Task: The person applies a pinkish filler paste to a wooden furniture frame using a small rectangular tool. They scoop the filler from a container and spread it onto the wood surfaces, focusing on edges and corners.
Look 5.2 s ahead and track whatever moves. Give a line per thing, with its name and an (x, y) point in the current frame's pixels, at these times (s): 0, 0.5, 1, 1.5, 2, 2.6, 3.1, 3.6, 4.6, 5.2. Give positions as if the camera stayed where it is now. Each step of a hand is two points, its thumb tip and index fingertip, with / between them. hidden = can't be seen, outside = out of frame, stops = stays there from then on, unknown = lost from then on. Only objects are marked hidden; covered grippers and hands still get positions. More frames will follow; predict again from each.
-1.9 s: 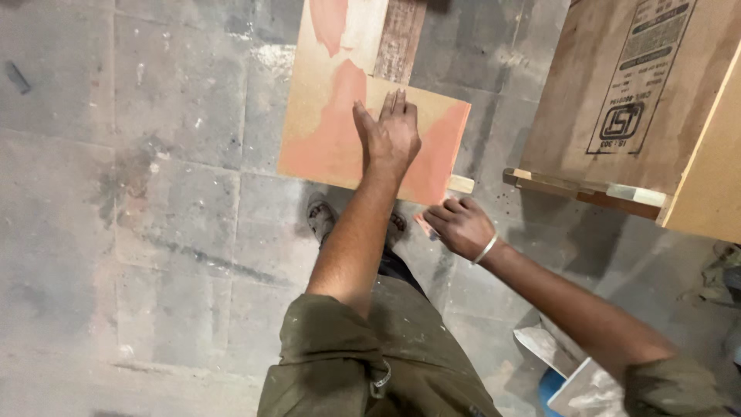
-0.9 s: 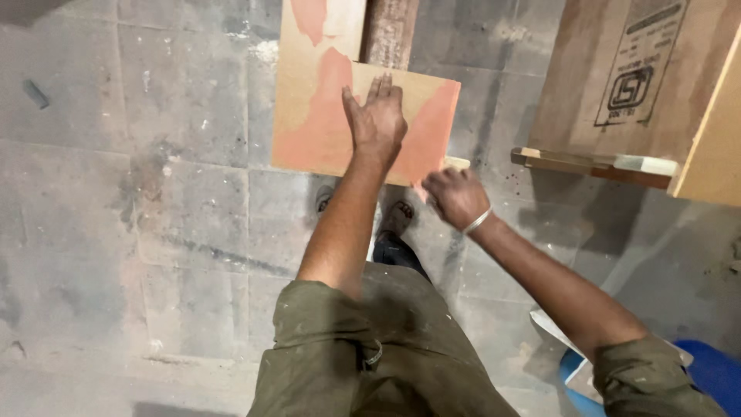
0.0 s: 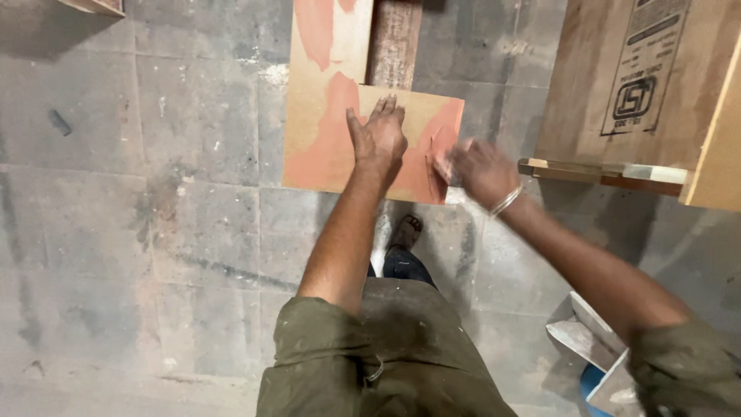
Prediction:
small putty scraper with blue grip: (443, 166) (433, 209) (354, 105) (322, 80) (341, 71) (336, 78) (347, 77) (372, 135) (397, 170) (381, 174)
left hand: (390, 129)/(400, 108) (387, 127)/(399, 103) (290, 49)/(273, 17) (297, 12)/outside (307, 18)/(298, 9) (304, 13)/outside (302, 17)/(296, 3) (303, 17)/(297, 4) (294, 70)/(295, 48) (303, 103)/(312, 90)
right hand: (462, 169)/(452, 154) (444, 222)/(432, 202) (360, 124)/(361, 95) (319, 94)/(326, 78) (337, 85)/(352, 63) (327, 92)/(341, 68) (341, 79)/(346, 75) (368, 142)/(377, 132) (392, 186)/(402, 158) (381, 170)/(383, 170)

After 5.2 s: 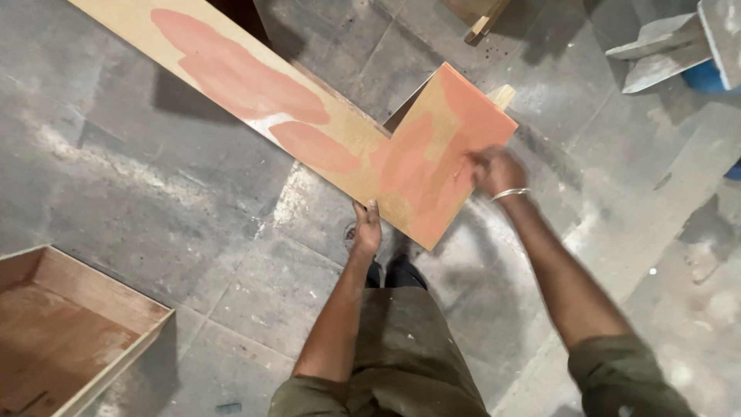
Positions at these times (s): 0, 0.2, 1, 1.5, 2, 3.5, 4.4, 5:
small putty scraper with blue grip: (472, 169) (429, 245) (163, 50) outside outside outside (232, 134) (446, 266)
left hand: (373, 203)/(360, 191) (373, 200)/(358, 189) (142, 118)/(154, 114) (8, 13)/(63, 11) (38, 8)/(66, 13) outside (191, 71)/(197, 80) (410, 168)/(413, 165)
right hand: (470, 168)/(469, 166) (438, 253)/(432, 241) (166, 47)/(171, 52) outside outside outside (233, 145)/(250, 130) (459, 264)/(472, 251)

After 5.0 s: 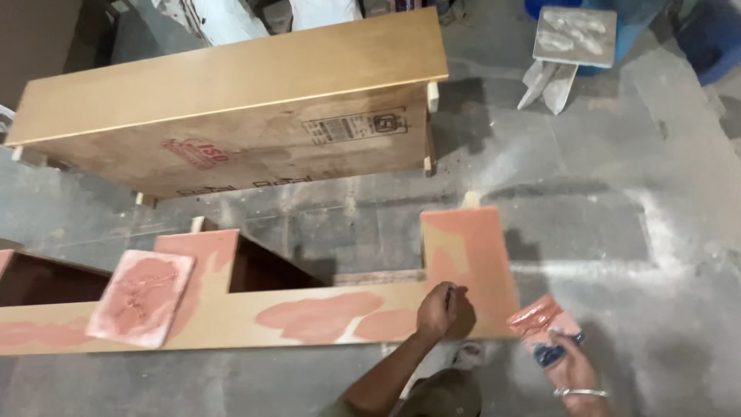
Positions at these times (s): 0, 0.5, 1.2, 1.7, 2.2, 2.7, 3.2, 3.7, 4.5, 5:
small putty scraper with blue grip: (544, 329) (533, 228) (506, 212) (523, 231) (504, 222) (513, 251) (506, 225) (516, 226) (511, 228) (505, 216)
left hand: (454, 283)/(455, 278) (485, 217)/(478, 206) (487, 216)/(473, 203) (490, 214)/(475, 201) (473, 216)/(459, 202) (475, 216)/(466, 202) (490, 213)/(476, 200) stops
right hand: (550, 320)/(551, 302) (536, 231)/(532, 236) (513, 219)/(505, 206) (530, 236)/(525, 229) (512, 237)/(499, 226) (523, 242)/(513, 241) (511, 236)/(509, 231) (517, 228)/(509, 216) (515, 230)/(510, 223) (508, 223)/(502, 211)

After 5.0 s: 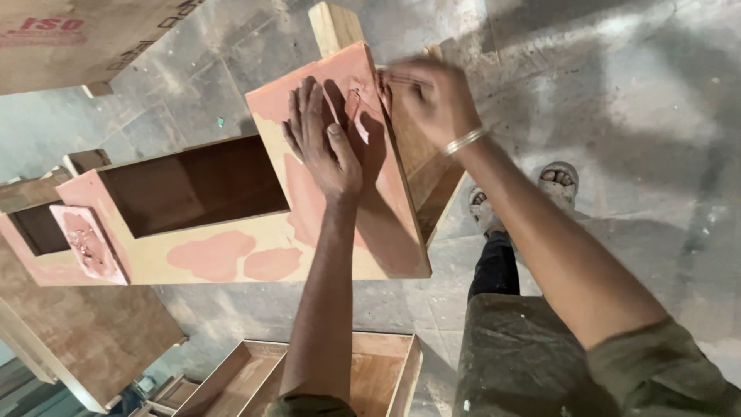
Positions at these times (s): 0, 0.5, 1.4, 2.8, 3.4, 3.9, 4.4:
small putty scraper with blue grip: (396, 83) (416, 160) (463, 253) (451, 299) (413, 290) (410, 291) (427, 296)
left hand: (333, 124)/(318, 87) (330, 127)/(317, 91) (343, 180)/(336, 140) (396, 266)/(396, 226) (375, 272)/(391, 240) (358, 299)/(391, 273) (362, 304)/(393, 282)
right hand: (407, 94)/(384, 77) (417, 175)/(415, 159) (457, 260)/(445, 243) (464, 308)/(460, 294) (402, 300)/(402, 290) (399, 300)/(415, 292) (417, 292)/(433, 295)

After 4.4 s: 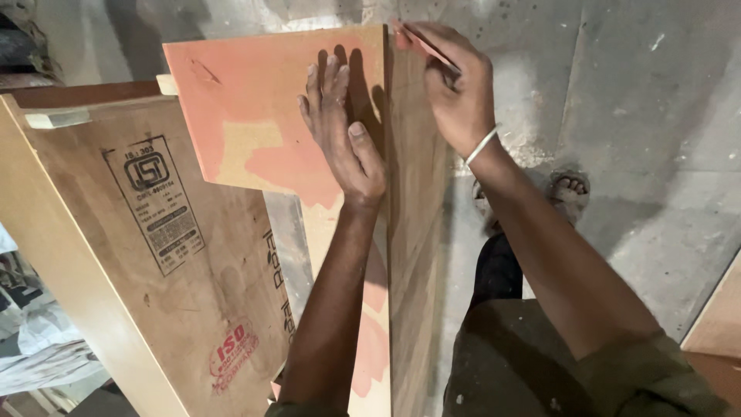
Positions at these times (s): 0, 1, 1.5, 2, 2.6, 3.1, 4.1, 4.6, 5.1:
small putty scraper with blue grip: (428, 50) (409, 89) (411, 221) (410, 249) (419, 303) (412, 371) (414, 402) (410, 394) outside
left hand: (354, 123)/(345, 72) (347, 208)/(331, 172) (347, 241)/(330, 211) (341, 293)/(326, 266) (349, 354)/(336, 330) (361, 387)/(350, 360) outside/(356, 403) outside outside
right hand: (436, 74)/(410, 29) (421, 109)/(406, 77) (416, 237)/(410, 217) (416, 266)/(395, 243) (419, 308)/(410, 287) (421, 378)/(403, 366) (412, 411)/(405, 399) (417, 401)/(404, 391) outside

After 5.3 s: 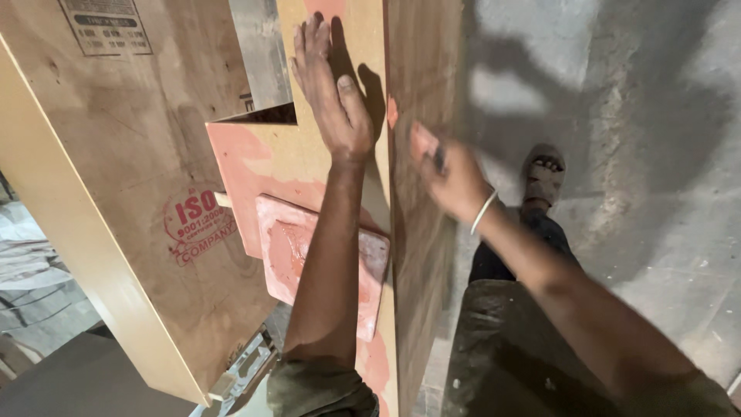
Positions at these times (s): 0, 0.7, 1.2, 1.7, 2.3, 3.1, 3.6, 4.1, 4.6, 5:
small putty scraper with blue grip: (426, 146) (413, 209) (418, 189) (423, 264) (415, 238) (329, 334) (340, 315) (593, 150) outside outside
square tray of pink filler: (321, 265) (321, 265) (321, 265) (321, 265) (321, 265) (337, 237) (338, 229) (319, 236) stops
left hand: (343, 76)/(325, 28) (363, 202)/(361, 172) (387, 251)/(372, 232) (347, 255)/(338, 237) (346, 319)/(329, 297) (309, 317)/(284, 313) (317, 314)/(293, 308) (261, 328)/(243, 316) outside outside
right hand: (420, 155)/(407, 125) (415, 209)/(411, 202) (422, 196)/(412, 177) (420, 274)/(407, 253) (421, 249)/(406, 230) (336, 334)/(337, 335) (353, 324)/(341, 310) (607, 153)/(599, 124) unknown

